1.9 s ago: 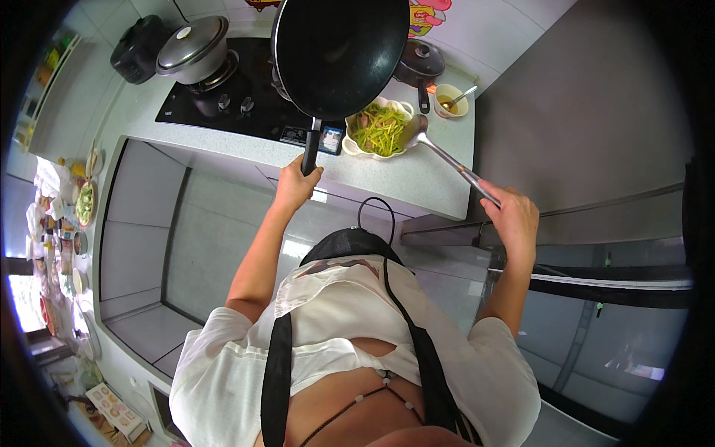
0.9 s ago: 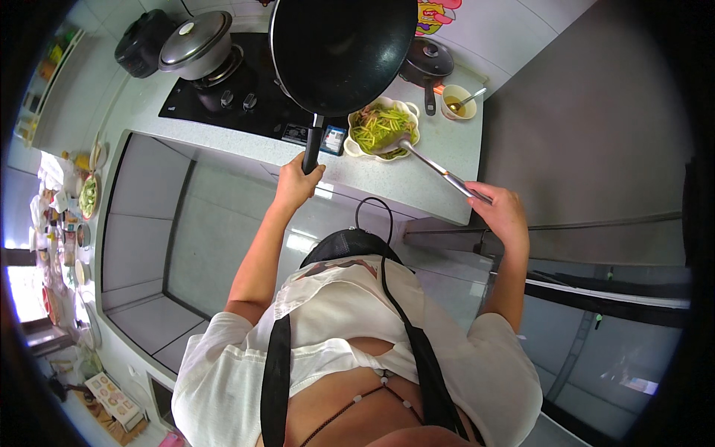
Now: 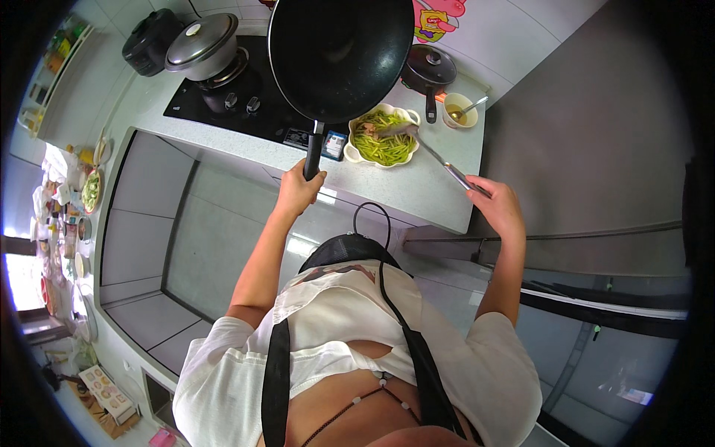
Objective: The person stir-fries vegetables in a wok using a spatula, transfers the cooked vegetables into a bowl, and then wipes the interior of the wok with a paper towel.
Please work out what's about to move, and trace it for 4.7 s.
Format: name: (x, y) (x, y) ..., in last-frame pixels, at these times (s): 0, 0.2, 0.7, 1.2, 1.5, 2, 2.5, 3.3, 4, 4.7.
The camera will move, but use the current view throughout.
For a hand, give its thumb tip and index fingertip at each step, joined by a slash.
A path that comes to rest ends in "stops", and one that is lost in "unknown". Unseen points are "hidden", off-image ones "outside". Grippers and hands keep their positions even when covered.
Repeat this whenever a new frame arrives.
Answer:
black wok: (340, 51) (345, 51) (346, 51) (331, 50) (293, 73) (133, 255) (171, 412) (221, 445) (216, 441) (212, 444)
metal spatula: (436, 155) (438, 152) (432, 156) (455, 156) (414, 104) (179, 235) (163, 375) (203, 424) (203, 419) (198, 424)
crumpled white paper towel: hidden hidden hidden hidden hidden hidden hidden (147, 408) (145, 379) (118, 370)
clear plastic bowl: hidden hidden hidden hidden hidden hidden hidden (148, 401) (148, 401) (124, 386)
left hand: (324, 174)/(316, 177) (327, 172)/(318, 177) (327, 172)/(319, 176) (327, 177)/(319, 181) (315, 206)/(308, 212) (210, 308)/(213, 310) (220, 393)/(225, 393) (230, 412)/(234, 412) (223, 413)/(226, 410) (210, 413)/(213, 409)
right hand: (472, 192)/(471, 178) (465, 192)/(464, 181) (453, 200)/(454, 188) (484, 221)/(484, 200) (470, 190)/(447, 170) (231, 252)/(224, 236) (172, 361)/(176, 359) (190, 415)/(195, 406) (145, 365)/(140, 367) (115, 368)/(120, 366)

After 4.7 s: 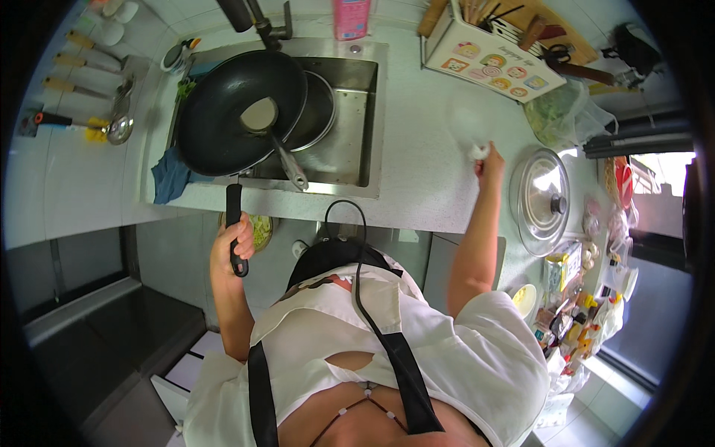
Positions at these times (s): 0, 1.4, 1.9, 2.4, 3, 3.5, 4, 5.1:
black wok: (241, 113) (187, 131) (181, 127) (244, 110) (291, 128) (286, 123) stops
metal spatula: (278, 145) (234, 153) (230, 148) (290, 146) (324, 142) (337, 124) (330, 125) (321, 121)
crumpled white paper towel: (478, 152) (349, 147) (392, 130) hidden hidden hidden hidden (442, 219)
large steel mixing bowl: (306, 110) (315, 120) (332, 115) (387, 82) (392, 77) (330, 74) (345, 74) (465, 133)
clear plastic bowl: (469, 123) (485, 120) (485, 120) (485, 120) (485, 120) (485, 120) (485, 120) hidden
left hand: (241, 222)/(241, 226) (206, 234)/(207, 236) (199, 225)/(202, 225) (238, 217)/(241, 215) (277, 207)/(279, 207) (271, 196)/(273, 201) (267, 195)/(265, 199) (248, 198)/(240, 188)
right hand: (488, 141)/(477, 146) (352, 133)/(354, 135) (384, 116)/(385, 113) (451, 91)/(449, 85) (451, 71)/(445, 51) (390, 67)/(366, 29) (409, 109)/(407, 72) (469, 201)/(460, 198)

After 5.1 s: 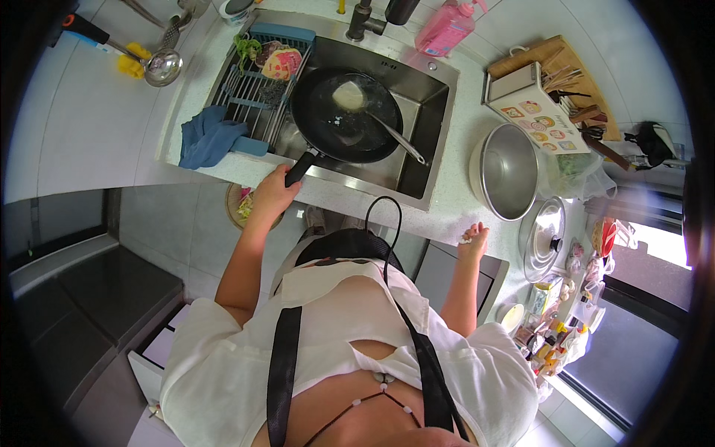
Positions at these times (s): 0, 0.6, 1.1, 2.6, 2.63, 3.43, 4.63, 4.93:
metal spatula: (382, 123) (377, 124) (377, 124) (396, 150) (396, 147) (406, 141) (373, 118) (381, 122)
crumpled white paper towel: (466, 236) (355, 148) (214, 218) hidden hidden hidden hidden hidden
left hand: (298, 183)/(288, 170) (260, 184)/(261, 182) (202, 245)/(207, 241) (261, 177)/(264, 177) (261, 177)/(264, 177) (269, 182)/(272, 182) (264, 186)/(266, 187) (262, 192)/(262, 193)
right hand: (489, 225)/(480, 221) (363, 152)/(360, 138) (219, 210)/(215, 197) (412, 171)/(423, 168) (412, 170)/(423, 168) (425, 162)/(432, 157) (399, 161)/(407, 150) (404, 161)/(413, 149)

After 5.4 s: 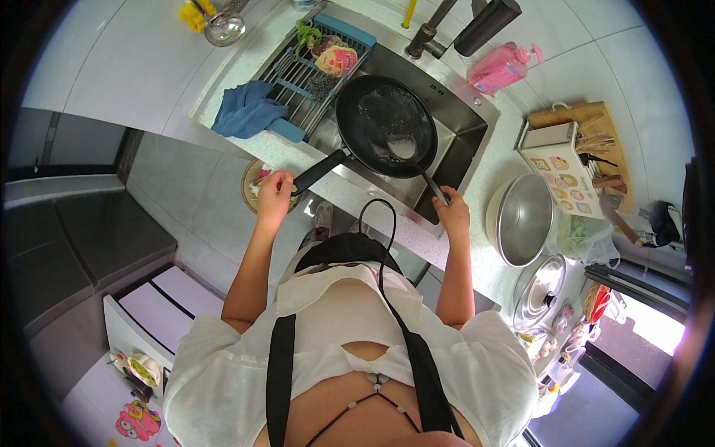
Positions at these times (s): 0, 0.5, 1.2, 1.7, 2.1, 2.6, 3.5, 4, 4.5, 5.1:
metal spatula: (421, 171) (399, 121) (447, 139) (410, 120) (425, 176) (409, 130) (431, 119) (432, 166) (408, 136) (444, 158)
left hand: (289, 178)/(290, 179) (289, 183)/(289, 181) (298, 182)/(295, 178) (295, 178)/(291, 174) (297, 179)/(292, 175) (295, 179)/(290, 175) (295, 176)/(290, 172) (295, 178)/(287, 172) (321, 147)/(329, 174) (361, 185)/(361, 183)
right hand: (436, 197)/(444, 188) (414, 156)/(425, 143) (481, 146)/(480, 132) (429, 143)/(429, 136) (450, 199)/(450, 185) (420, 161)/(429, 152) (459, 140)/(448, 127) (469, 170)/(467, 168) (421, 159)/(424, 163) (448, 208)/(457, 199)

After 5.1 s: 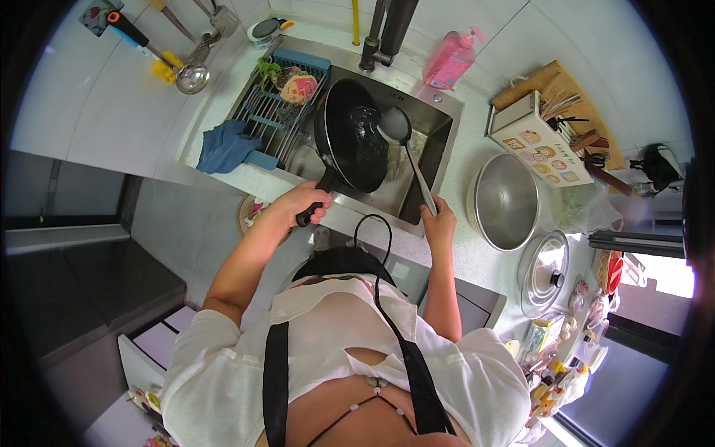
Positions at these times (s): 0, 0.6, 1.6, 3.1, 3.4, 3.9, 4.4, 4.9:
black wok: (353, 135) (317, 106) (342, 156) (374, 190) (364, 218) (306, 286) (194, 418) outside
metal spatula: (411, 160) (412, 152) (407, 162) (437, 197) (438, 213) (437, 209) (264, 280) (153, 384)
left hand: (331, 198)/(332, 196) (285, 235)/(279, 223) (300, 275)/(295, 268) (312, 306)/(313, 274) (311, 318)/(316, 293) (290, 350)/(290, 320) (261, 428)/(250, 410) outside
right hand: (424, 207)/(432, 196) (428, 204)/(432, 189) (423, 207)/(418, 208) (438, 249)/(443, 240) (442, 256)/(450, 241) (435, 248)/(438, 239) (326, 294)/(340, 294) (204, 368)/(204, 359)

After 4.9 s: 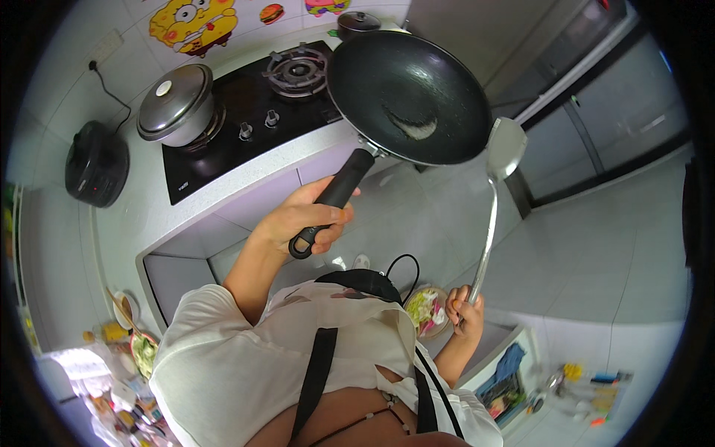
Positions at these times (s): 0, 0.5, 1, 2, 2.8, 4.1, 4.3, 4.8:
black wok: (409, 97) (314, 47) (285, 46) (296, 54) stops
metal spatula: (493, 212) (427, 88) (374, 54) (345, 56) (340, 54) stops
white scalloped bowl of green vegetables: (386, 72) (386, 72) (386, 72) (386, 72) (386, 72) (386, 85) (399, 84) (415, 80)
left hand: (342, 215)/(358, 193) (337, 118)/(332, 110) (327, 90)/(319, 90) (361, 91)/(350, 91) (341, 116)/(348, 115) (369, 113)/(368, 110) (378, 107)/(378, 107) (404, 97)/(397, 98)
right hand: (458, 303)/(461, 308) (449, 158)/(452, 160) (404, 98)/(406, 99) (369, 75)/(379, 81) (398, 67)/(394, 83) (396, 72)/(388, 72) (411, 74)/(403, 74) (436, 61)/(433, 63)

